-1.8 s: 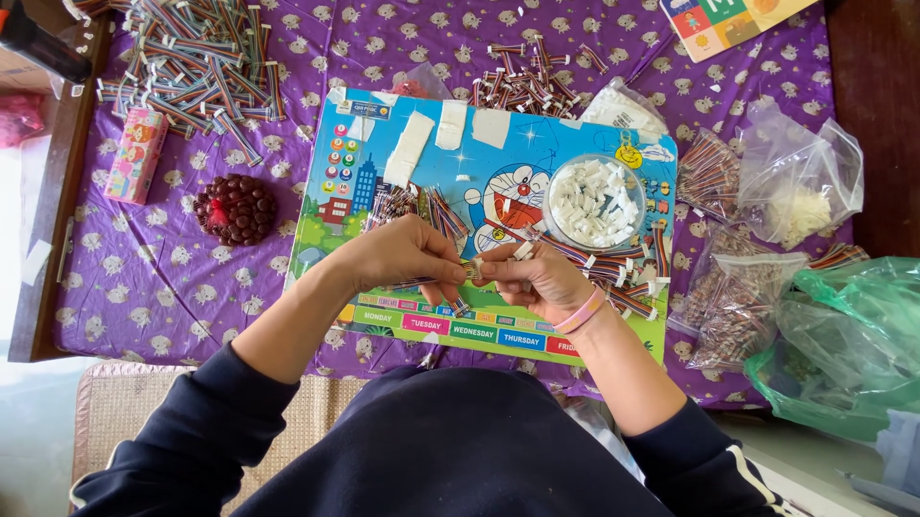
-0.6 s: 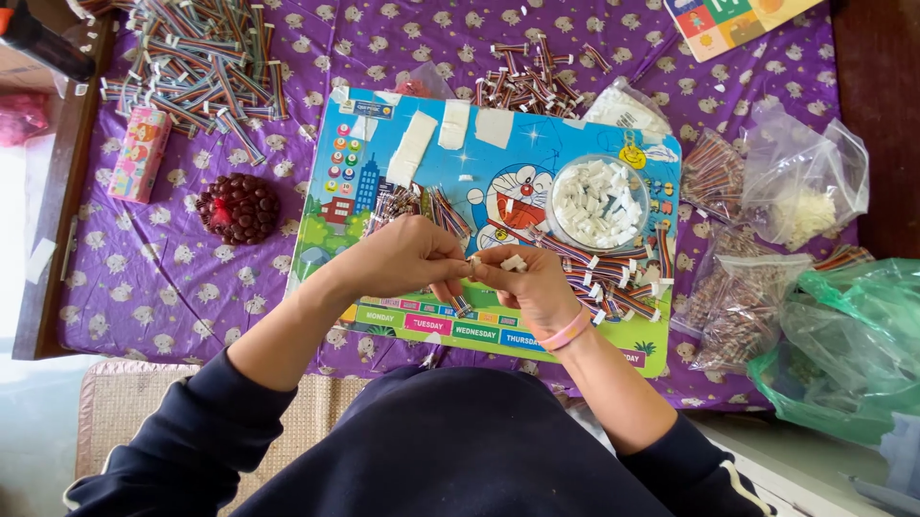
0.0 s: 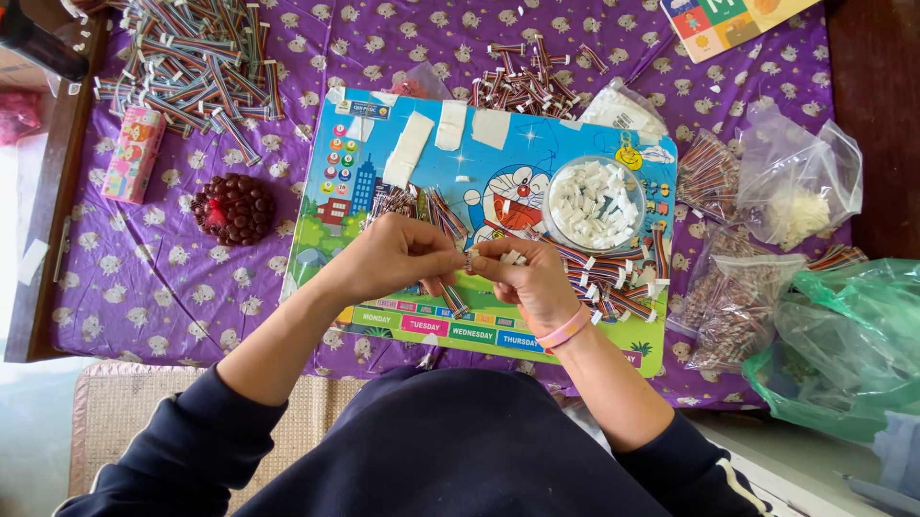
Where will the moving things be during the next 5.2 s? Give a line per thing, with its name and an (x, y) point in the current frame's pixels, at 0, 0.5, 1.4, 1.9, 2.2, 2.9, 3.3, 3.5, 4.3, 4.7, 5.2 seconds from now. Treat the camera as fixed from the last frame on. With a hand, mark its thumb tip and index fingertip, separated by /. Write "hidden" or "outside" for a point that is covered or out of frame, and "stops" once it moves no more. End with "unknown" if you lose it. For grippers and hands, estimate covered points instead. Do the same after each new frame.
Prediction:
multicolored ribbon cable: (463, 261) (449, 274) (456, 270) (459, 270) (463, 272) (456, 258) (466, 258) (465, 263) (487, 257) (540, 264) hidden
handful of small white connectors: (513, 258) (510, 264) (508, 268) (509, 269) (509, 271) (516, 264) (516, 266) (519, 264) (556, 259) (585, 268) hidden
left hand: (458, 258)/(462, 274) (458, 260)/(455, 284) (452, 260)/(442, 274) (454, 260)/(447, 274) (463, 261)/(453, 280) (461, 262)/(453, 276) (469, 264)/(459, 277) (468, 262)/(461, 281) (469, 230)/(468, 231) (456, 236)/(465, 231) (461, 224)/(470, 230)
right hand: (469, 263)/(472, 253) (470, 271)/(469, 262) (471, 272)/(468, 262) (470, 271)/(472, 265) (466, 274)/(470, 269) (476, 264)/(478, 257) (477, 263)/(478, 258) (482, 269)/(482, 263) (523, 257)/(524, 254) (581, 237)/(571, 232) (486, 241)/(481, 252)

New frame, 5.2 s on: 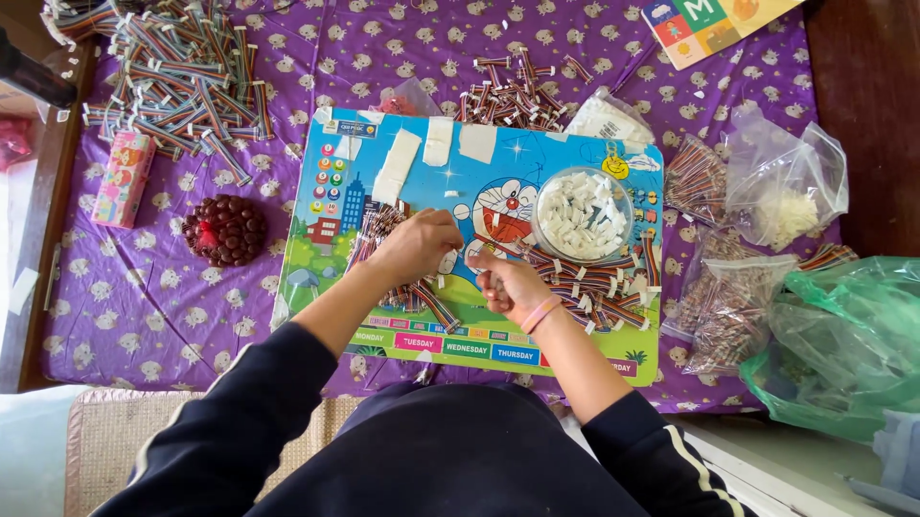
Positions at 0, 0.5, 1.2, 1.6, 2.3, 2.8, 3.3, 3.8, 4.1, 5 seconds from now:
multicolored ribbon cable: hidden (446, 243) (448, 319) (437, 329) (425, 316) (416, 311) (410, 303) (406, 317) stops
left hand: (449, 239)/(458, 245) (464, 266)/(472, 274) (478, 290)/(473, 311) (472, 296)/(469, 315) (466, 293)/(475, 298) (460, 287)/(469, 293) (454, 283)/(461, 284) (456, 308)/(462, 310) stops
right hand: (475, 255)/(470, 267) (457, 279)/(454, 282) (471, 258)/(465, 265) (454, 269)/(450, 269) (479, 272)/(465, 255) (472, 281)/(458, 261) (487, 296)/(468, 274) (480, 293)/(467, 278) (480, 297)/(469, 280) (476, 301)/(466, 284)

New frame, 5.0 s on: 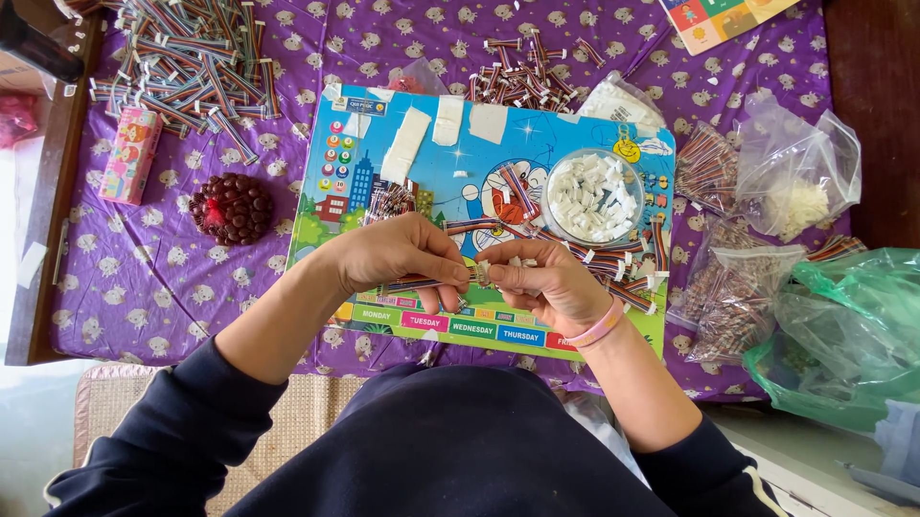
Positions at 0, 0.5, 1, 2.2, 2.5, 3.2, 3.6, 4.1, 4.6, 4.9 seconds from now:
multicolored ribbon cable: (418, 283) (416, 282) (417, 283) (459, 271) (463, 263) (465, 262) (533, 261) hidden hidden hidden
multicolored ribbon cable: (455, 294) (455, 294) (455, 294) (455, 294) (455, 294) (455, 294) (455, 294) (481, 267) (471, 214) (474, 216)
handful of small white connectors: (525, 263) (521, 261) (521, 262) (508, 274) (515, 267) (508, 270) hidden hidden hidden hidden
left hand: (465, 279)/(474, 285) (461, 278)/(468, 285) (464, 276)/(468, 285) (457, 273)/(462, 288) (457, 262)/(463, 287) (459, 261)/(451, 291) (452, 279)/(463, 280) (476, 256)/(481, 259) (487, 241)/(493, 243) (474, 201)/(488, 205)
right hand: (490, 276)/(480, 259) (485, 271)/(476, 259) (487, 272)/(475, 259) (466, 275)/(468, 269) (472, 262)/(473, 257) (471, 265)/(473, 258) (561, 245)/(568, 240) (491, 273)/(488, 280) (482, 252)/(480, 256) (483, 259)/(479, 264)

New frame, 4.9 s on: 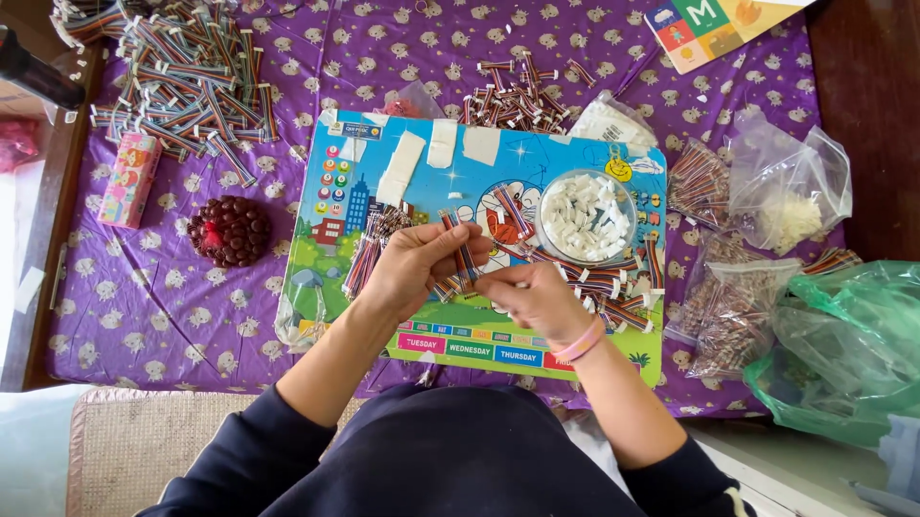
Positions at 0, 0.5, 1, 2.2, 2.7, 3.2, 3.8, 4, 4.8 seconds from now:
multicolored ribbon cable: (461, 250) (462, 317) (445, 303) (417, 317) (414, 315) (414, 318) (463, 291) stops
handful of small white connectors: hidden hidden hidden (534, 310) hidden hidden (519, 283) (517, 284) (505, 293)
left hand: (466, 228)/(479, 231) (493, 288)/(493, 302) (485, 258)/(488, 273) (471, 305)/(475, 313) (465, 305)/(470, 313) (468, 309)/(472, 313) (469, 291)/(477, 315) (460, 285)/(469, 308) (463, 295)/(461, 322)
right hand: (476, 285)/(472, 288) (481, 246)/(474, 260) (493, 239)/(480, 252) (497, 290)/(483, 278) (492, 297)/(478, 280) (482, 306)/(476, 291) (480, 286)/(481, 275) (478, 285)/(478, 276) (468, 295)/(468, 287)

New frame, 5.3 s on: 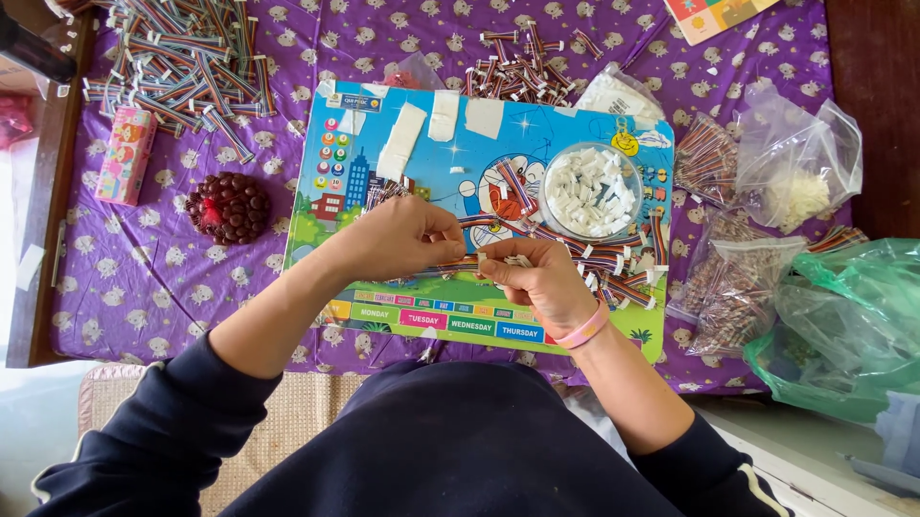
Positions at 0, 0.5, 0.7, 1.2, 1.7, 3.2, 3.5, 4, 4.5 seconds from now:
multicolored ribbon cable: (446, 267) (468, 259) (475, 253) (480, 252) (488, 250) hidden hidden hidden hidden
multicolored ribbon cable: (484, 220) (484, 220) (484, 220) hidden hidden (475, 230) (484, 276) (469, 282) (453, 277)
left hand: (461, 246)/(457, 260) (476, 234)/(469, 236) (471, 249)/(459, 251) (478, 256)/(466, 258) (481, 255)/(479, 250) (474, 192)/(488, 197) (506, 243)/(515, 251) (500, 251)/(508, 261) (496, 244)/(498, 256)
right hand: (481, 268)/(479, 258) (481, 258)/(480, 252) (485, 252)/(483, 244) (493, 251)/(487, 243) (498, 254)/(492, 246) (479, 253)/(482, 257) (510, 219)/(501, 241) (500, 230)/(491, 232) (501, 226)/(496, 228)

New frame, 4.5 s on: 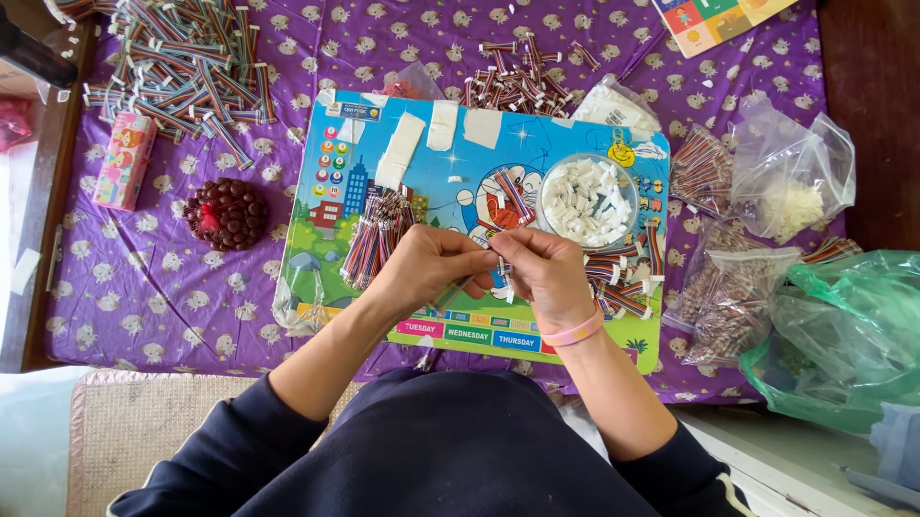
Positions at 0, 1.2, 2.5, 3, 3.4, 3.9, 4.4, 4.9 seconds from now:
multicolored ribbon cable: (451, 293) (485, 281) (472, 277) (466, 279) (470, 277) (543, 269) hidden hidden
multicolored ribbon cable: (513, 195) (513, 195) (513, 195) (513, 195) (513, 195) (513, 195) (531, 191) (499, 212)
left hand: (494, 259)/(496, 270) (490, 285)/(496, 292) (470, 279)/(474, 292) (461, 279)/(464, 302) (466, 276)/(466, 305) (496, 209)/(510, 207) (518, 198)/(521, 195) (505, 216)/(507, 219)
right hand: (499, 240)/(494, 242) (500, 266)/(487, 272) (482, 278)/(480, 268) (477, 282)/(479, 274) (475, 278)/(479, 270) (587, 260)/(589, 257) (556, 238)/(552, 232) (493, 248)/(491, 257)

